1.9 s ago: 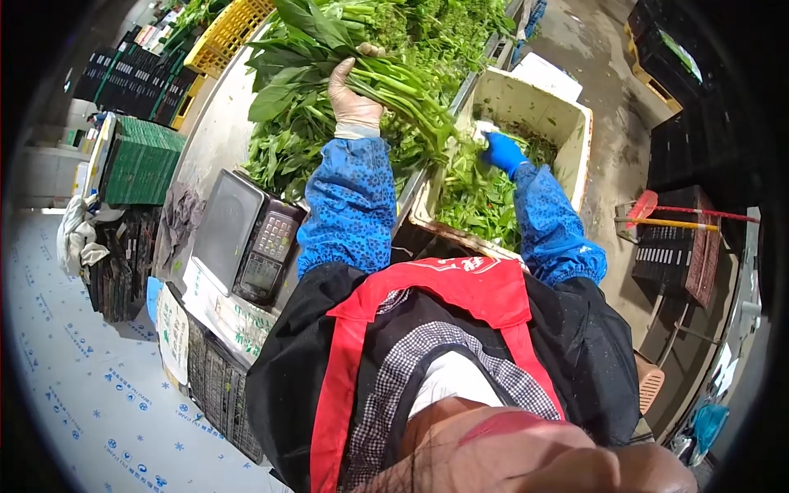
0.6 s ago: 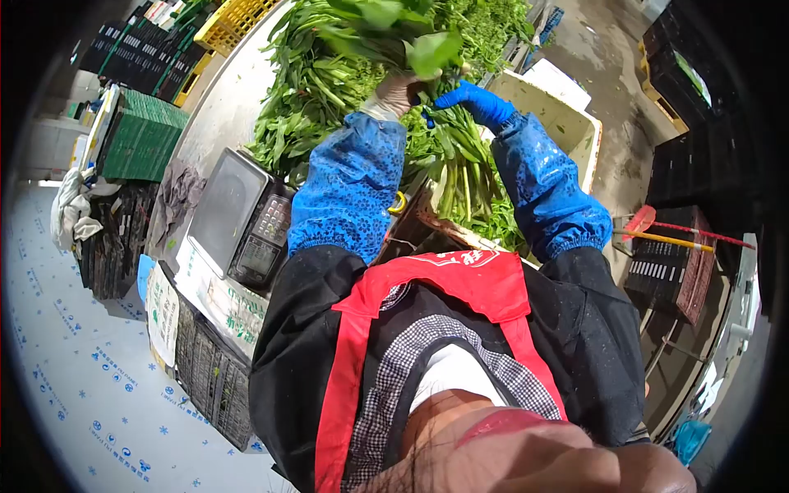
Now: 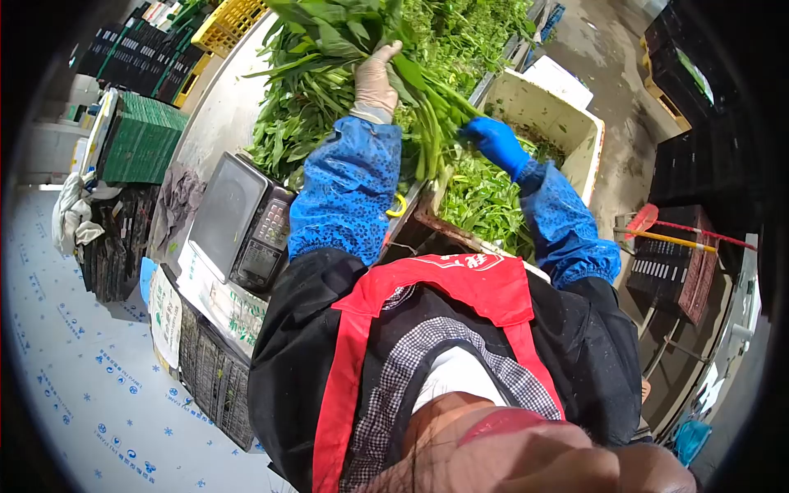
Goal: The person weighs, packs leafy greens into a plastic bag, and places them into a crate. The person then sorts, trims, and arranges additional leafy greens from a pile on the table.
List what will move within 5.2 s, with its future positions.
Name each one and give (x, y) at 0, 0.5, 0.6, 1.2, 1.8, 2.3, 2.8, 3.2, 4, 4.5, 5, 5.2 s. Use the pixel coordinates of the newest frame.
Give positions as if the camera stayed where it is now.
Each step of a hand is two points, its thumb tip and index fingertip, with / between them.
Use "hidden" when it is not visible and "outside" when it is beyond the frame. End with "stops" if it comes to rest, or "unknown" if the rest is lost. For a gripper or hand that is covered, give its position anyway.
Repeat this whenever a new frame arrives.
small bunch of water spinach: (387, 68) (385, 61) (398, 59) (373, 59) (381, 59) (382, 70) (385, 57) (353, 51) (364, 55) (347, 46) (450, 55) (447, 69)
left hand: (400, 44)/(397, 40) (399, 49)/(396, 43) (409, 53)/(407, 45) (376, 53)/(377, 48) (377, 63)/(390, 49) (375, 67)/(384, 60) (387, 60)/(390, 52) (361, 51)/(355, 38) (360, 42)/(364, 36) (345, 38)/(352, 33) (453, 47)/(430, 9) (430, 75)/(427, 58)
right hand: (467, 141)/(463, 127) (451, 99)/(452, 89) (436, 105)/(438, 94) (464, 121)/(456, 116) (445, 92)/(450, 78) (469, 148)/(469, 143) (460, 110)/(465, 91) (492, 121)/(492, 105) (465, 100)/(454, 91) (496, 157)/(496, 138) (424, 87)/(422, 65) (427, 99)/(415, 92)

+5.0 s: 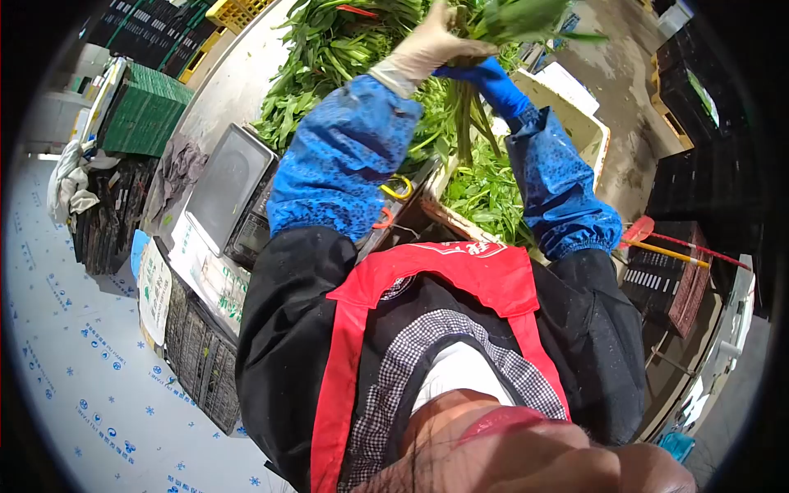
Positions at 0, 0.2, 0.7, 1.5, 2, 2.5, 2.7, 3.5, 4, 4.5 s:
small bunch of water spinach: (475, 43) (470, 56) (422, 42) (370, 42) (319, 55) (319, 72) (299, 81) (284, 96) (194, 118) (217, 165)
left hand: (482, 33)/outside (454, 59)/(450, 44) (437, 39)/(430, 26) (383, 24)/(384, 25) (300, 31)/(305, 34) (287, 50)/(300, 46) (267, 64)/(282, 53) (249, 79)/(262, 69) (202, 128)/(189, 125) (229, 155)/(201, 148)
right hand: (445, 71)/(444, 50) (448, 81)/(436, 74) (453, 103)/(460, 79) (487, 106)/(493, 80) (484, 109)/(485, 93) (465, 103)/(469, 82) (486, 110)/(492, 94) (405, 116)/(406, 105) outside outside

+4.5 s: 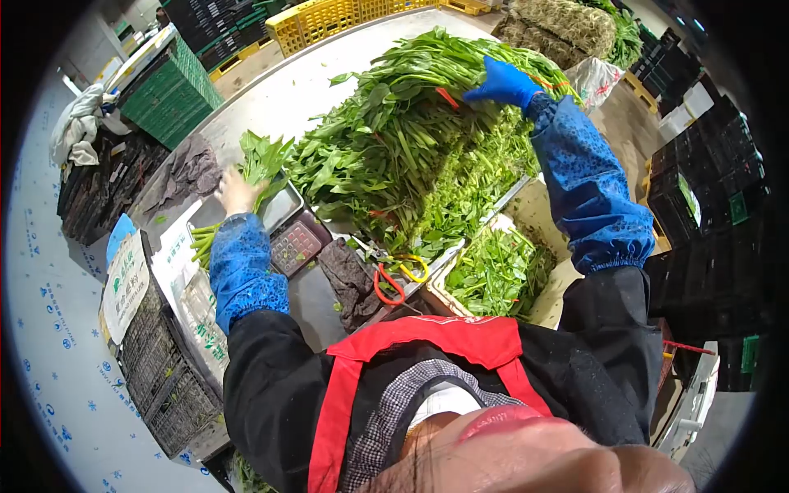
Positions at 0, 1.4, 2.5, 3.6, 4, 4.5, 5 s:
large bunch of water spinach: (446, 59) (443, 49) (451, 53) (549, 116) (517, 155) (523, 159) (495, 154)
left hand: (261, 186)/(234, 166) (443, 103)/(450, 84) (462, 86)/(454, 81) (493, 122)/(518, 114) (481, 121)/(503, 114) (528, 151)/(531, 147) (486, 130)/(491, 126)
right hand: (474, 94)/(489, 65) (490, 63)/(492, 52) (476, 81)/(476, 60) (570, 194)/(586, 178) (525, 235)/(538, 213) (521, 211)/(546, 178) (532, 216)/(535, 196)

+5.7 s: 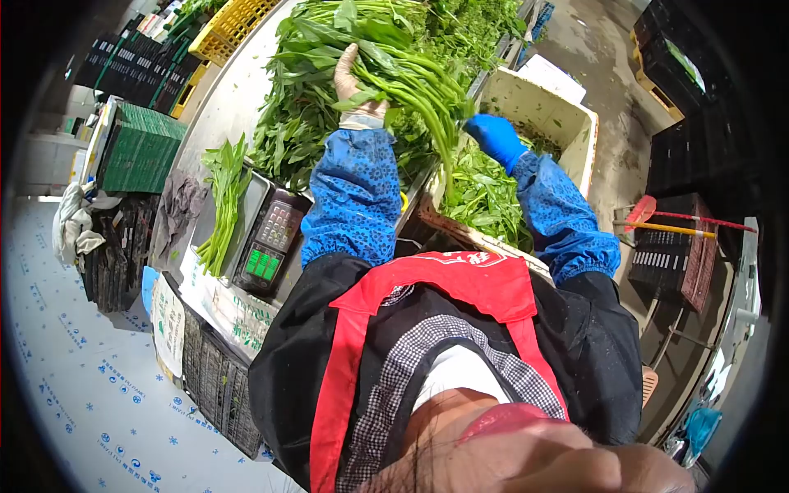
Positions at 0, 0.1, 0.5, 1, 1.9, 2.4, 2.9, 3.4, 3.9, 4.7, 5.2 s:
large bunch of water spinach: (380, 71) (370, 71) (375, 74) (403, 67) (400, 71) (386, 73) (424, 54) (413, 85) (396, 80) (376, 75) (381, 74)
left hand: (350, 46)/(361, 38) (341, 48)/(352, 39) (349, 51)/(360, 43) (392, 53)/(400, 46) (404, 68)/(416, 63) (378, 62)/(397, 53) (427, 44)/(432, 40) (422, 74)/(422, 67) (387, 61)/(401, 56) (366, 66)/(387, 48) (367, 63)/(388, 45)
right hand: (472, 133)/(460, 116) (485, 132)/(475, 118) (482, 126)/(471, 108) (445, 87)/(442, 70) (461, 62)/(451, 56) (467, 79)/(459, 77) (439, 98)/(457, 59) (428, 115)/(421, 93) (420, 101)/(421, 77) (441, 101)/(445, 91) (446, 93)/(448, 81)

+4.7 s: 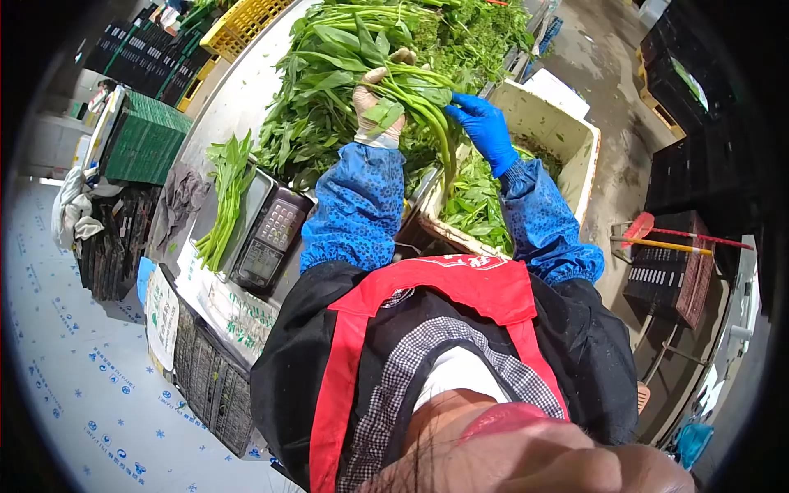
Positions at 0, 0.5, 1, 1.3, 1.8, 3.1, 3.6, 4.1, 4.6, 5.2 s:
large bunch of water spinach: (388, 80) (394, 80) (378, 74) (375, 71) (453, 50) (403, 71) (376, 91) (385, 93) (391, 82) (376, 84)
left hand: (380, 70)/(401, 54) (380, 67)/(402, 51) (353, 60)/(373, 42) (357, 58)/(375, 42) (459, 61)/(465, 50) (413, 71)/(419, 68) (369, 73)/(378, 63) (378, 84)/(387, 73) (395, 70)/(397, 63) (380, 65)/(382, 60)
right hand: (450, 109)/(454, 100) (455, 102)/(458, 90) (467, 131)/(460, 114) (489, 159)/(480, 142) (450, 95)/(465, 63) (432, 139)/(432, 119) (480, 129)/(486, 127) (442, 120)/(447, 115) (428, 131)/(435, 117) (478, 161)/(481, 147)

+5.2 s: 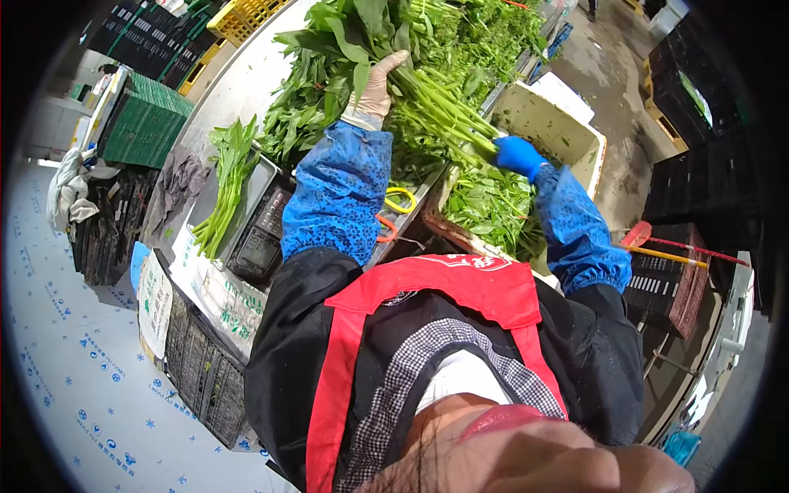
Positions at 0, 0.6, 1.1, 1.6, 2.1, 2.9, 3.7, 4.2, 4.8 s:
large bunch of water spinach: (397, 74) (404, 76) (379, 87) (401, 84) (417, 77) (436, 66) (404, 79) (358, 67) (377, 75)
left hand: (402, 56)/(405, 50) (408, 61)/(412, 56) (372, 67)/(380, 57) (394, 68)/(412, 54) (414, 65)/(426, 49) (453, 64)/(451, 59) (425, 80)/(423, 81) (360, 49)/(367, 55) (384, 60)/(388, 68)
right hand: (490, 159)/(492, 147) (430, 112)/(435, 107) (499, 134)/(501, 128) (454, 93)/(450, 92) (440, 113)/(444, 106) (450, 132)/(460, 85) (434, 135)/(430, 121) (469, 117)/(473, 106) (455, 114)/(449, 93)

